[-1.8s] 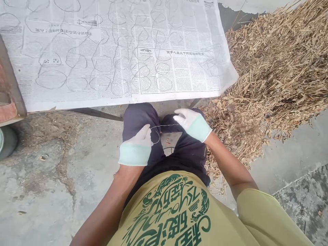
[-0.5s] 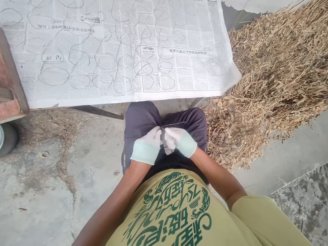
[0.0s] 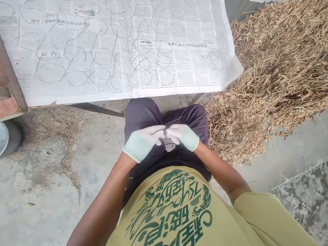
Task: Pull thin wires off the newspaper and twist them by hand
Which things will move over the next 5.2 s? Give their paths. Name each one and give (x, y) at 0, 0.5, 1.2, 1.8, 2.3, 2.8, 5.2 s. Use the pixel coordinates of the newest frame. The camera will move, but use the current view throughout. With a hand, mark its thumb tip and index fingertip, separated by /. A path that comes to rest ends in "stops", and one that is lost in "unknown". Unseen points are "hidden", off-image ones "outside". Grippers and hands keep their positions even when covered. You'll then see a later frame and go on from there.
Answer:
thin metal wire: (166, 126) (164, 130) (165, 130) (160, 120) (159, 125) (165, 122) hidden
left hand: (163, 131)/(164, 128) (164, 133)/(164, 139) (165, 135)/(164, 143) (160, 126)/(162, 128) (163, 128)/(163, 131) (159, 123)/(162, 124) (148, 122)/(150, 119)
right hand: (165, 130)/(169, 137) (168, 126)/(164, 128) (169, 111)/(166, 121) (165, 122)/(166, 130) (167, 128)/(166, 136) (171, 126)/(170, 135) (215, 47)/(226, 46)

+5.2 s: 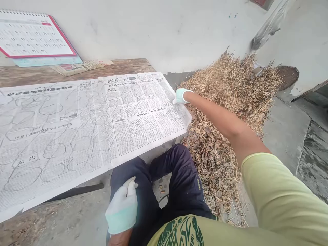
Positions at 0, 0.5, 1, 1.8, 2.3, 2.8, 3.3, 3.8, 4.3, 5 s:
thin metal wire: hidden hidden hidden hidden hidden hidden hidden (176, 114) (174, 110) (175, 106)
left hand: (131, 183)/(134, 178) (129, 185)/(132, 180) (129, 185)/(132, 180) (140, 180)/(142, 175) (160, 168)/(162, 162) (150, 181)/(151, 174) (149, 183)/(150, 177) (149, 184)/(150, 178) (149, 183)/(150, 178) (158, 172)/(158, 165)
right hand: (172, 103)/(179, 100) (174, 98)/(177, 101) (175, 95)/(178, 99) (172, 92)/(176, 95) (168, 94)/(170, 97) (176, 84)/(175, 87) (182, 126)/(185, 125) (183, 118)/(185, 118) (183, 109)/(184, 111) (187, 105)/(188, 107)

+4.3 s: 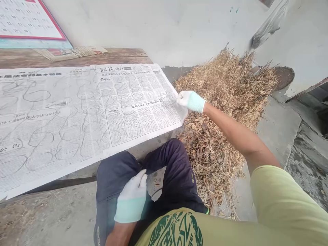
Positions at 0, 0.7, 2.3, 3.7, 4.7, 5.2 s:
thin metal wire: (170, 103) (171, 99) (180, 104) (142, 154) (133, 179) (134, 183)
left hand: (143, 175)/(143, 170) (152, 164)/(153, 158) (178, 122)/(174, 118) (137, 150)/(143, 151) (125, 165)/(129, 165) (129, 168)/(133, 169)
right hand: (179, 102)/(180, 104) (183, 98)/(184, 100) (184, 98)/(186, 103) (148, 150)/(144, 148) (152, 162)/(161, 176) (154, 167)/(166, 181)

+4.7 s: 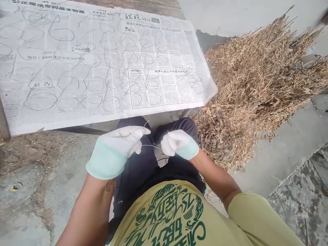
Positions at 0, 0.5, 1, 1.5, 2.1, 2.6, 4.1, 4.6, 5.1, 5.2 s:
thin metal wire: (149, 145) (149, 149) (150, 145) (154, 149) (156, 126) (149, 129) (157, 141) (158, 142) (155, 132) (154, 132)
left hand: (143, 130)/(146, 131) (146, 134)/(149, 136) (143, 129)/(148, 131) (154, 133)/(157, 137) (151, 134)/(154, 131) (157, 138)/(153, 133) (153, 144)/(151, 131) (151, 142)/(150, 134) unknown
right hand: (168, 134)/(175, 150) (169, 139)/(178, 155) (168, 137)/(163, 149) (166, 137)/(159, 146) (165, 128)/(159, 129) (161, 130)/(155, 131) (166, 127)/(160, 134) (165, 131)/(162, 138) (161, 129)/(159, 133) (158, 134)/(156, 137)

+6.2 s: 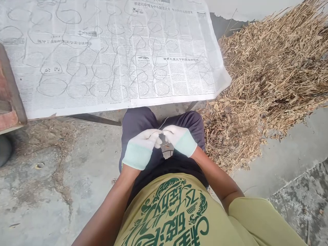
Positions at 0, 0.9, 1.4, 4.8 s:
left hand: (158, 133)/(162, 133) (157, 130)/(158, 126) (160, 131)/(160, 130) (142, 125)/(146, 126)
right hand: (165, 131)/(162, 136) (170, 126)/(163, 125) (167, 129)/(160, 130) (211, 62)/(216, 65)

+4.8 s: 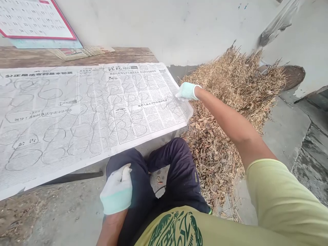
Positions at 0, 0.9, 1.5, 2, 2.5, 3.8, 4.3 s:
thin metal wire: hidden hidden (170, 103) (173, 103) (172, 101) (176, 103) (180, 99)
left hand: (125, 169)/(130, 168) (127, 168)/(130, 165) (166, 125)/(166, 115) (175, 115)/(170, 103) (174, 112)/(171, 104) (174, 112)/(170, 99) (177, 112)/(178, 106)
right hand: (176, 98)/(181, 99) (178, 92)/(182, 96) (172, 102)/(178, 104) (174, 99)/(182, 103) (176, 101)/(176, 101) (178, 100)/(182, 103) (181, 89)/(181, 93)

